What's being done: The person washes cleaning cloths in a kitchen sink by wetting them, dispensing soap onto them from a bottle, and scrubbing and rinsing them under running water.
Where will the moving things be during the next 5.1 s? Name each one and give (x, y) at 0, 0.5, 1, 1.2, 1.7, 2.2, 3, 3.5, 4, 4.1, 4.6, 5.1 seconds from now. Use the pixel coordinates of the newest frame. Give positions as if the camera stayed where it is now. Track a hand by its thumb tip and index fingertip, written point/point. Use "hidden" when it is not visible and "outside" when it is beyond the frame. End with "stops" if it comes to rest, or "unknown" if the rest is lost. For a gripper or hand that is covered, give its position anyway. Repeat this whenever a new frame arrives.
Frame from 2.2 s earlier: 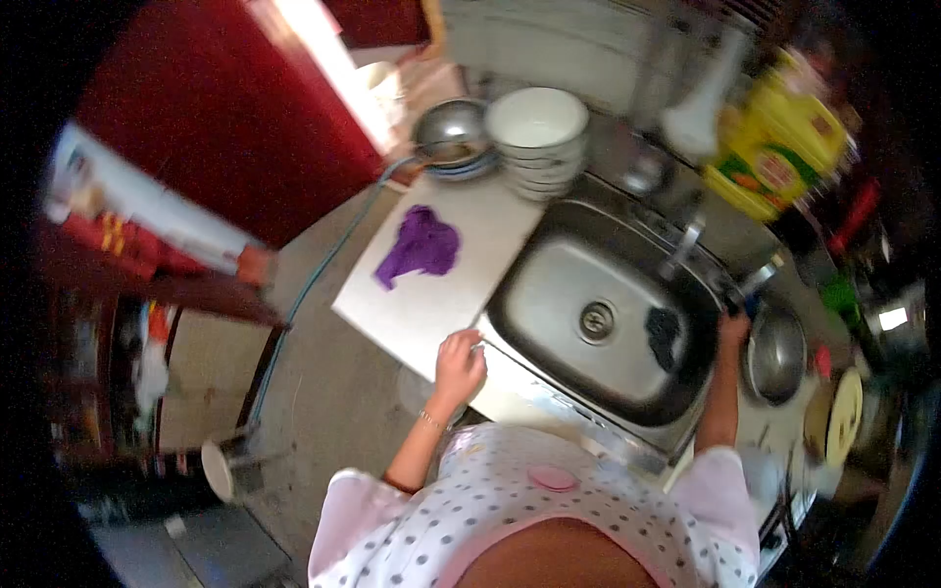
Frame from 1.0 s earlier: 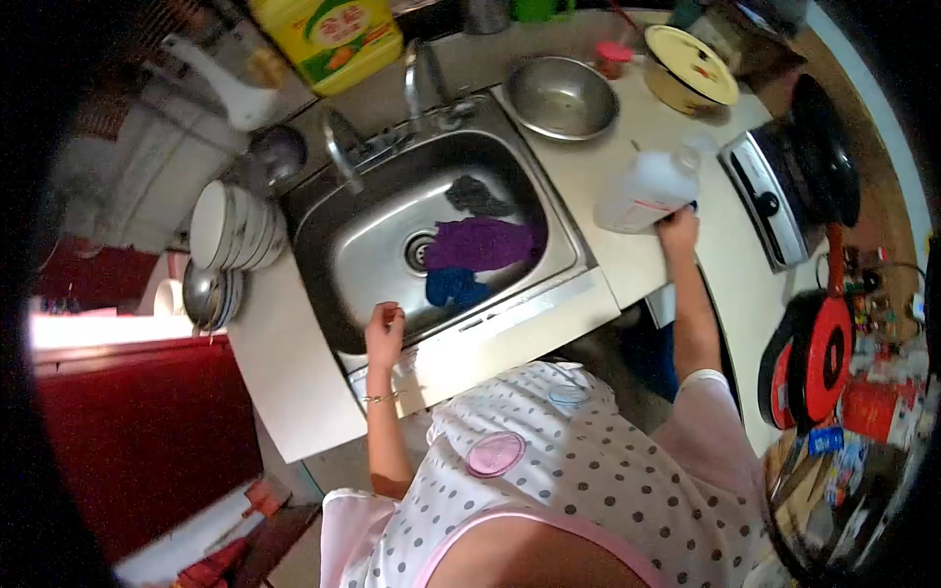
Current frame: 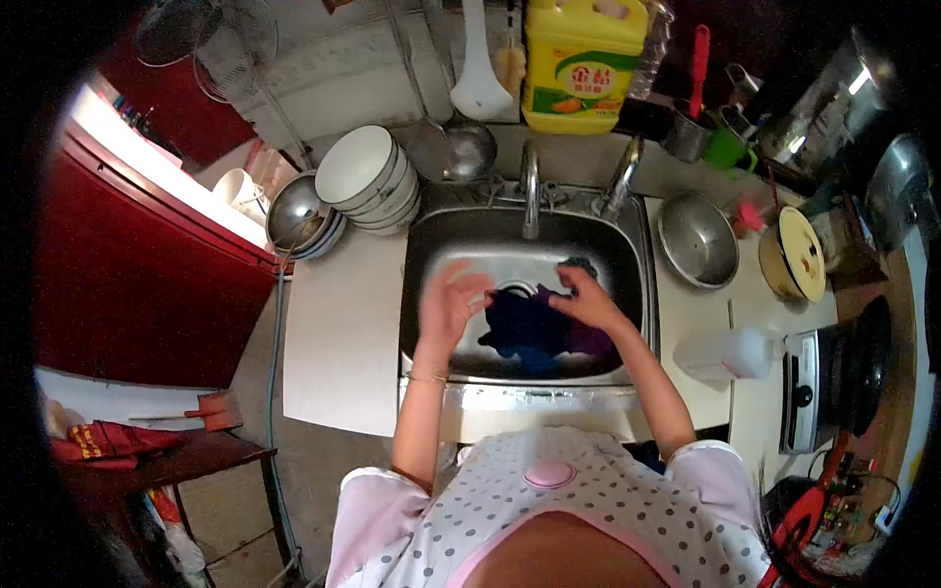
purple cloth: (585, 332) (585, 332) (585, 332) (585, 332) (581, 317) (548, 306) hidden hidden (519, 312) (504, 306) (458, 338) (458, 338)
blue cloth: (535, 357) (535, 357) (535, 357) (535, 357) (524, 325) (512, 290) hidden hidden (483, 300) (463, 290) (459, 280) (553, 303)
dark navy cloth: (525, 320) (525, 320) (525, 320) (525, 320) (513, 314) (528, 283) (504, 287) (507, 297) (507, 284) (484, 284) (462, 292) (462, 292)
left hand: (471, 280)/(479, 274) (480, 287)/(482, 284) (467, 309)/(465, 307) (472, 305)/(469, 304) (535, 355)/(530, 321) (498, 282)/(502, 279) (515, 289)/(508, 271) (516, 326)/(515, 295) (484, 303)/(478, 302) (462, 297)/(451, 293) (428, 258)/(428, 257) (492, 276)/(503, 276)
right hand: (552, 302)/(559, 271) (553, 213)/(558, 202) (558, 206)/(564, 208) (552, 203)/(562, 211) (539, 348)/(545, 311) (536, 265)/(537, 275) (518, 285)/(520, 266) (526, 326)/(524, 298) (516, 288)/(513, 291) (500, 285)/(495, 290) (485, 283)/(472, 280) (593, 290)/(586, 281)

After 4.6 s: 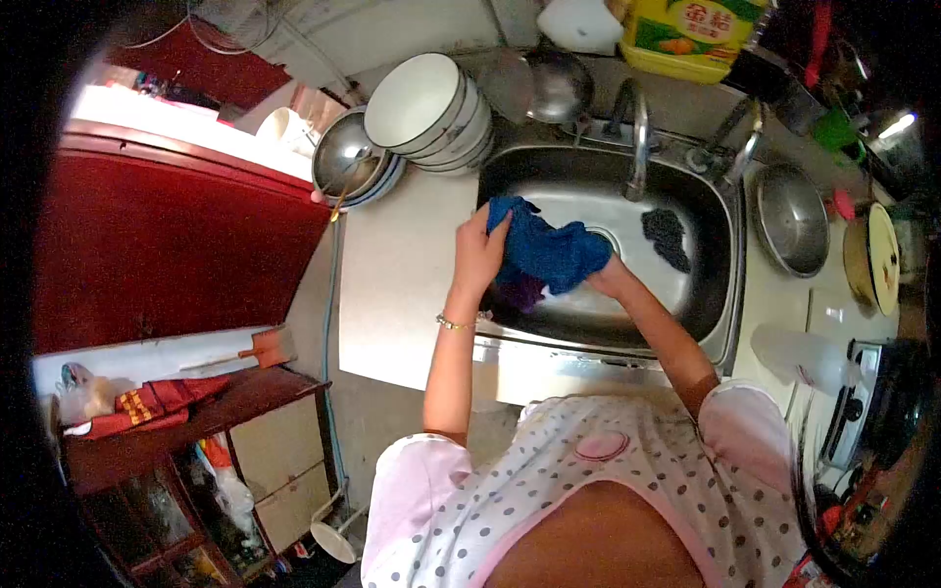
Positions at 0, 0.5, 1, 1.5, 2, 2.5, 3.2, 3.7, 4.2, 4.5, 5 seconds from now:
blue cloth: (550, 248) (661, 294) (683, 310) (647, 300) (638, 310) (642, 329) (626, 388) (719, 450) stops
left hand: (510, 215)/(508, 213) (586, 243)/(598, 242) (664, 264)/(654, 269) (581, 241)/(583, 235) (577, 243)/(581, 240) (527, 235)/(523, 227) (527, 403)/(534, 401) (674, 392)/(684, 388) (858, 327)/(875, 325) (854, 337)/(875, 329) (850, 338)/(869, 325)
right hand: (572, 243)/(557, 237) (695, 270)/(688, 258) (674, 266)/(663, 261) (700, 302)/(693, 271) (683, 300)/(679, 285) (719, 300)/(727, 287) (679, 426)/(679, 418) (868, 441)/(872, 446) (870, 314)/(858, 324) (869, 342)/(868, 334) (870, 334)/(864, 333)

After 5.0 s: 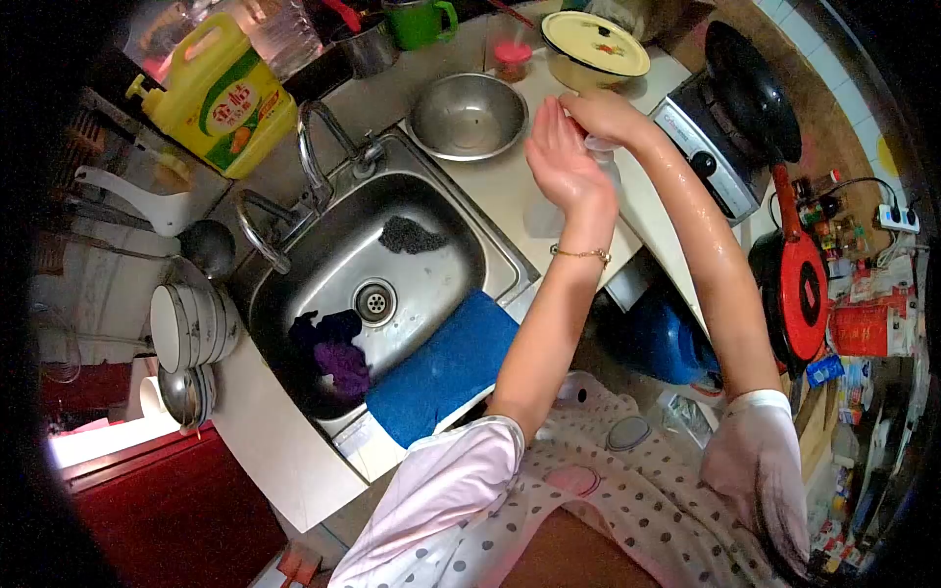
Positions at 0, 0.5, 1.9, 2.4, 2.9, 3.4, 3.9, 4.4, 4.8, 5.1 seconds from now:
blue cloth: (441, 367) (441, 367) (441, 367) (441, 367) (394, 404) (301, 375) (263, 287) (237, 292) (219, 283) (250, 269)
left hand: (524, 139)/(541, 104) (531, 128)/(546, 99) (462, 370)/(440, 344) (439, 396)/(411, 371) (411, 372)/(403, 369) (320, 329)/(330, 334) (316, 277)/(338, 281) (312, 263)/(309, 264) (310, 259)/(293, 266) (279, 279)/(294, 271)
right hand: (561, 106)/(566, 113) (562, 113)/(574, 122) (467, 347)/(448, 323) (449, 365)/(428, 341) (446, 335)/(443, 329) (373, 304)/(392, 291) (328, 274)/(331, 270) (308, 247)/(300, 255) (305, 247)/(299, 270) (345, 239)/(347, 233)

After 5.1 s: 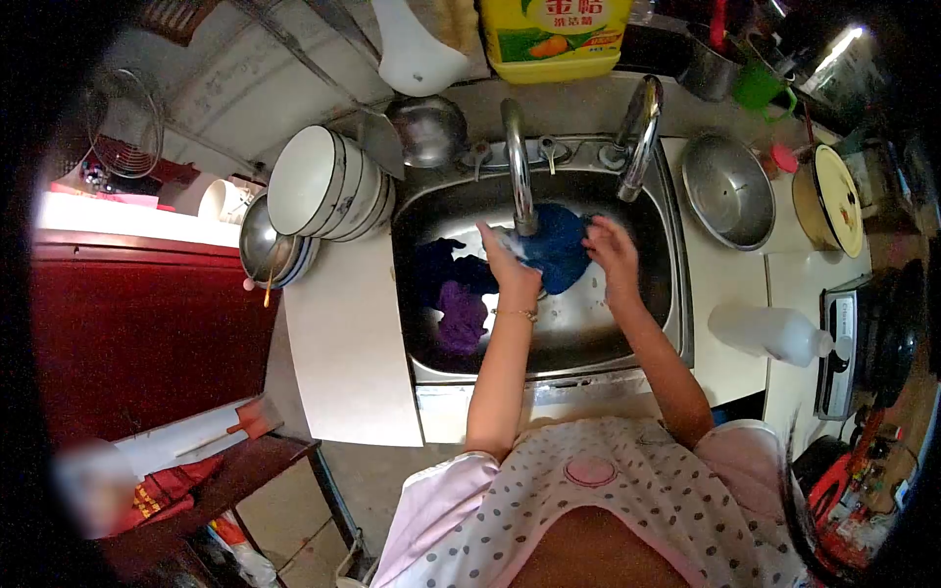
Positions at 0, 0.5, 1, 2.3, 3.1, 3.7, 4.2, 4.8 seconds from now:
blue cloth: (551, 247) (553, 258) (573, 275) (819, 396) (747, 390) (581, 319) (580, 295) (563, 284)
left hand: (488, 218)/(508, 220) (545, 239)/(545, 233) (550, 254)/(564, 252) (814, 366)/(814, 352) (720, 360)/(725, 337) (583, 290)/(586, 285) (557, 268)/(554, 263) (553, 252)/(548, 232)
right hand: (593, 237)/(587, 224) (551, 230)/(553, 234) (577, 247)/(560, 246) (828, 330)/(825, 328) (677, 340)/(703, 292) (582, 293)/(585, 251) (578, 259)/(565, 264) (564, 268)/(558, 244)

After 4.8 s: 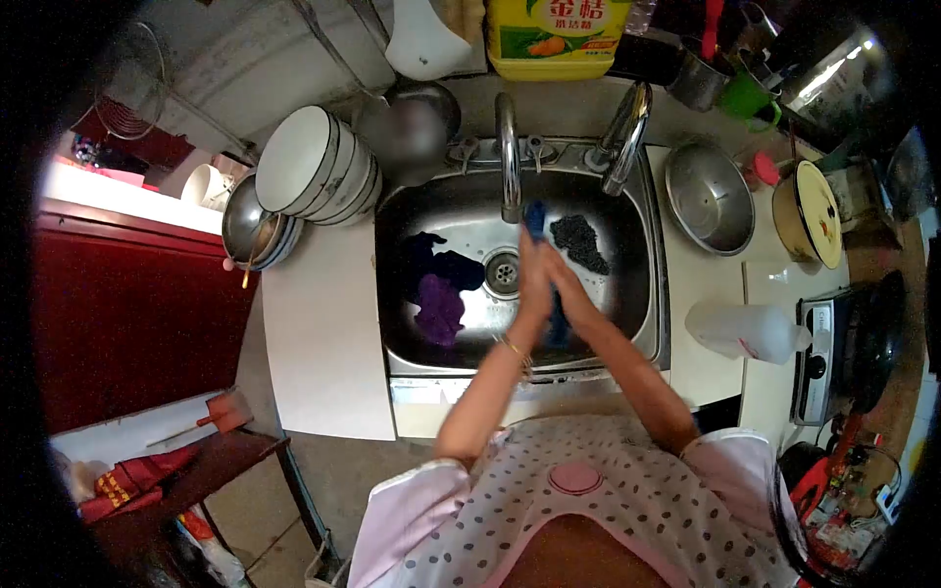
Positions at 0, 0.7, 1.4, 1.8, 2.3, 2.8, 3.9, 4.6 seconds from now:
blue cloth: (547, 272) (548, 271) (547, 249) (597, 270) (710, 333) (752, 350) (551, 288) (481, 298)
left hand: (536, 244)/(532, 226) (530, 245)/(534, 244) (560, 268)/(531, 252) (559, 248)/(581, 245) (749, 307)/(759, 327) (800, 320)/(804, 342) (512, 230)/(510, 243) (502, 243)/(511, 260)
right hand: (548, 258)/(541, 237) (555, 259)/(552, 249) (548, 237)/(549, 249) (624, 254)/(614, 258) (822, 297)/(825, 312) (815, 310)/(809, 316) (606, 293)/(600, 290) (508, 247)/(509, 258)

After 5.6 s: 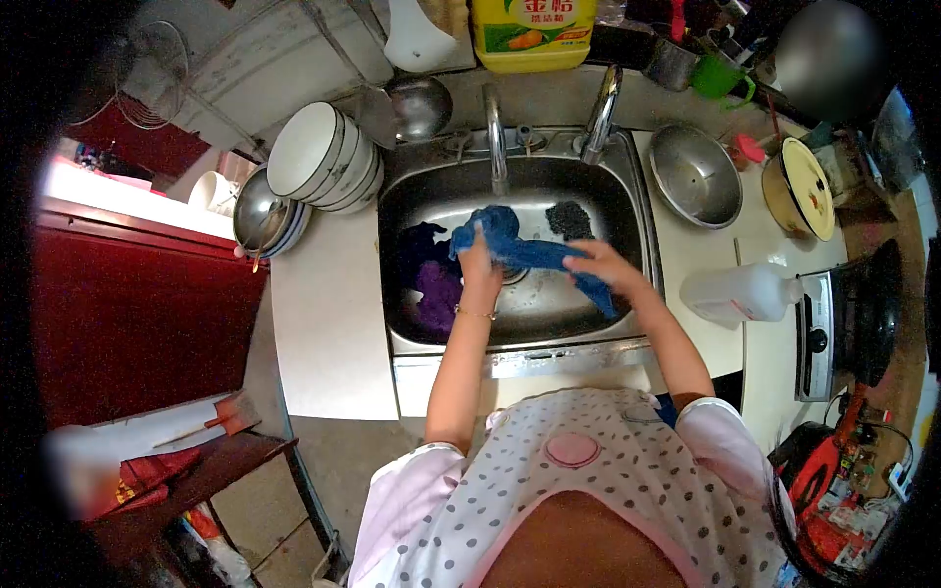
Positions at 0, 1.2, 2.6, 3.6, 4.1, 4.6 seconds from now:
purple cloth: (437, 294) (433, 286) (701, 287) (783, 302) (728, 277) (587, 237)
blue cloth: (526, 253) (578, 268) (578, 268) (578, 268) (578, 268) hidden
left hand: (477, 221)/(483, 218) (434, 289)/(432, 286) (658, 253)/(689, 251) (778, 257)/(793, 268) (705, 220)/(718, 230) (578, 206)/(551, 170)
right hand: (566, 263)/(560, 262) (443, 301)/(447, 284) (727, 277)/(739, 259) (798, 264)/(795, 269) (723, 282)/(738, 252) (594, 249)/(576, 213)

